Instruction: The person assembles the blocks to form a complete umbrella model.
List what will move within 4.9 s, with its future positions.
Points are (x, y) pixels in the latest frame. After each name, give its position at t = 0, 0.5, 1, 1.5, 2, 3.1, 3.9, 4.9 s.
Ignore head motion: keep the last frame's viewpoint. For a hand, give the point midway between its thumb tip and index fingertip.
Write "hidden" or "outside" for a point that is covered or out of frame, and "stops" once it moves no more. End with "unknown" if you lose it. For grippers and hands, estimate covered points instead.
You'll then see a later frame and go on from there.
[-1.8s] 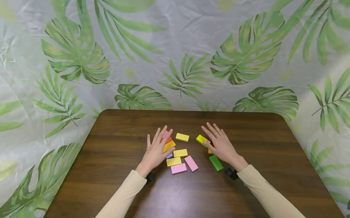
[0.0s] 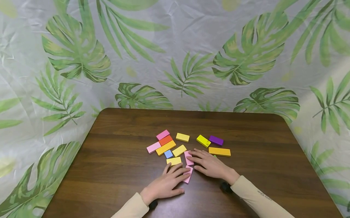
pale yellow block: (183, 137) (183, 137) (183, 137) (183, 137) (183, 137) (183, 137) (184, 138) (187, 143)
left hand: (190, 180) (192, 180) (194, 181) (193, 180) (193, 180) (194, 169) unknown
right hand: (193, 162) (192, 161) (193, 161) (194, 161) (193, 162) (193, 142) (193, 144) (193, 149)

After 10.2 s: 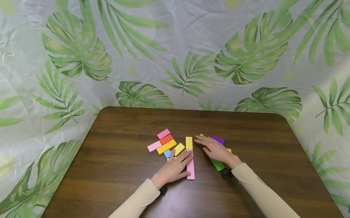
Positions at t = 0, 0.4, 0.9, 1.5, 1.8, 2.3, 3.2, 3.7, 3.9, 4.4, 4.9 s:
bright yellow block: (202, 136) (203, 140) (205, 139) (213, 132) stops
purple block: (218, 139) (218, 139) (218, 136) (228, 131) (230, 133) stops
long orange block: (229, 151) (229, 151) (229, 151) (229, 151) (229, 151) (220, 150) (212, 144) (206, 139) (204, 137) (201, 135) (199, 136)
right hand: (201, 144) (206, 144) (211, 143) (220, 136) (218, 137) (219, 149) (212, 143) (205, 138) (203, 136) (200, 134) (199, 135)

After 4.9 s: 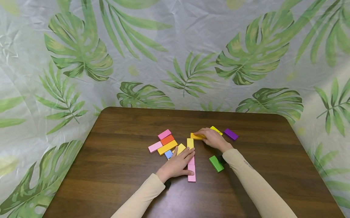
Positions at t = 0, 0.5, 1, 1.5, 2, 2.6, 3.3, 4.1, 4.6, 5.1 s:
long orange block: (167, 147) (167, 147) (167, 147) (167, 147) (167, 147) (167, 147) (167, 147) (173, 145) (178, 141) (180, 139)
hot pink block: (165, 134) (165, 134) (165, 134) (165, 134) (165, 134) (161, 135) (152, 137) stops
red-orange block: (167, 140) (167, 140) (167, 140) (167, 140) (168, 139) (168, 138) (160, 141) hidden hidden (157, 142)

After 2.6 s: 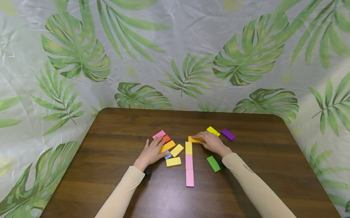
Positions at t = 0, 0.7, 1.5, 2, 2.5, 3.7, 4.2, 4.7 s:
long orange block: (167, 147) (167, 147) (171, 145) (175, 141) (178, 139) stops
hot pink block: (159, 135) (150, 138) stops
red-orange block: (166, 139) (157, 141) hidden hidden (155, 142) stops
left hand: (170, 145) (163, 147) (173, 144) (178, 141) (180, 138) (183, 137) (190, 146) unknown

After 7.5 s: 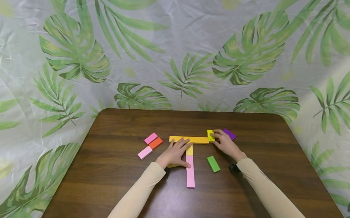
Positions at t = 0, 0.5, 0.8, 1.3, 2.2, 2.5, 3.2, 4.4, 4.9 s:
purple block: (230, 134) (229, 134) (228, 134) (228, 135) (218, 128) (214, 125) (208, 123) stops
right hand: (214, 138) (221, 133) (227, 133) (230, 135) (220, 128) (215, 125) (210, 123) (211, 126) (211, 126)

